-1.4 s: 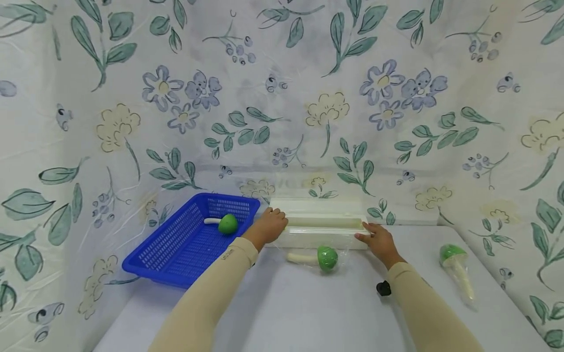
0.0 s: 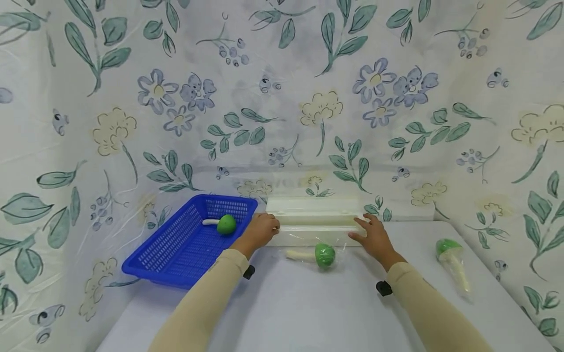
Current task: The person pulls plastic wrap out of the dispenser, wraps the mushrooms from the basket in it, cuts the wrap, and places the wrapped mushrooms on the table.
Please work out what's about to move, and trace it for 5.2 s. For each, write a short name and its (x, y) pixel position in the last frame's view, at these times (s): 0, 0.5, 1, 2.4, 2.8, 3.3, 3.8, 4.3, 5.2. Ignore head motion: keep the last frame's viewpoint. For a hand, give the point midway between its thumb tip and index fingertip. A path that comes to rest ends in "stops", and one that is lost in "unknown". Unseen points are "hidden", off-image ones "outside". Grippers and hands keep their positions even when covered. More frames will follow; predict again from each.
green-capped toy mushroom: (316, 255) (316, 255) (316, 255) (316, 250) (317, 250) (316, 251) (316, 244) (312, 240) (317, 246)
left hand: (265, 229) (267, 232) (265, 234) (283, 269) (282, 255) (283, 253) (279, 247) (271, 239) (284, 243)
right hand: (337, 225) (328, 231) (312, 239) (315, 244) (314, 244) (315, 245) (314, 242) (317, 237) (307, 240)

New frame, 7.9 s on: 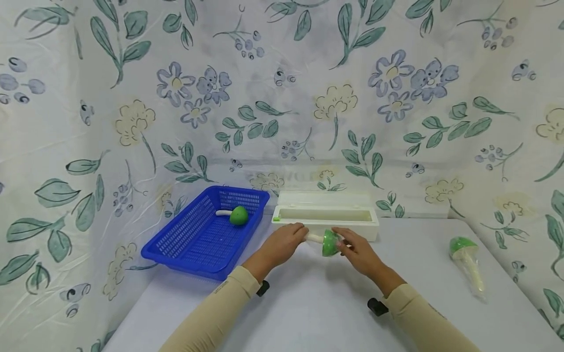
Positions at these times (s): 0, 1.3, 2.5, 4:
left hand: (293, 234) (287, 232) (282, 226) (284, 237)

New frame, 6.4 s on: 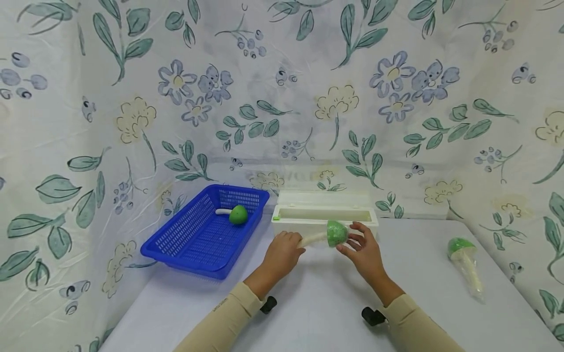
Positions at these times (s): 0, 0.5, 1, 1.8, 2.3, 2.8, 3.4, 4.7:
green-capped toy mushroom: (327, 236) (330, 236) (332, 237) (354, 230) (376, 233) (404, 235) (433, 254) (406, 250)
left hand: (288, 245) (297, 254) (308, 262) (286, 246) (268, 238) (269, 234) (267, 232) (272, 220)
right hand: (328, 234) (328, 233) (318, 238) (340, 232) (364, 233) (393, 237) (421, 254) (389, 230)

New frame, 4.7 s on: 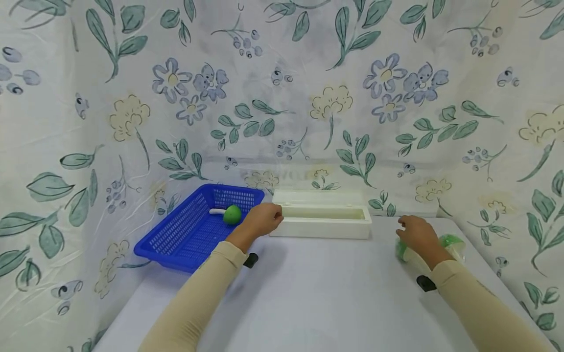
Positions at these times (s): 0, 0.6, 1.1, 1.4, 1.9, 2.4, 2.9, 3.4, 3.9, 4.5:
clear plastic wrap sheet: hidden hidden (317, 217) (318, 215) (319, 210) (318, 207) (320, 201) (320, 197) (321, 192) (321, 188)
left hand: (268, 218) (270, 211) (273, 217) (274, 216) (273, 210) (271, 204) (271, 197) (269, 189) (268, 182) (268, 172)
right hand: (382, 227) (345, 214) (332, 219) (334, 216) (335, 211) (338, 207) (341, 197) (342, 187) (345, 178) (347, 169)

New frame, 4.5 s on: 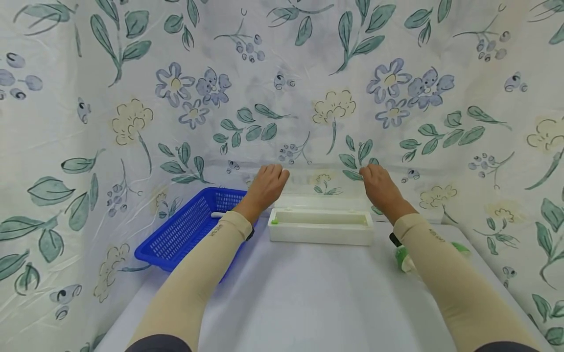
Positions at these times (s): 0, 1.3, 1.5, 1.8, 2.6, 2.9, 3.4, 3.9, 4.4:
clear plastic wrap sheet: (323, 193) (325, 184) (326, 185) (326, 184) (325, 209) (328, 224) (327, 256) (327, 277) (325, 280)
left hand: (269, 177) (268, 163) (267, 164) (265, 162) (263, 204) (262, 234) (263, 284) (264, 315) (266, 324)
right hand: (350, 173) (357, 158) (358, 159) (359, 158) (371, 195) (375, 224) (374, 283) (365, 318) (361, 329)

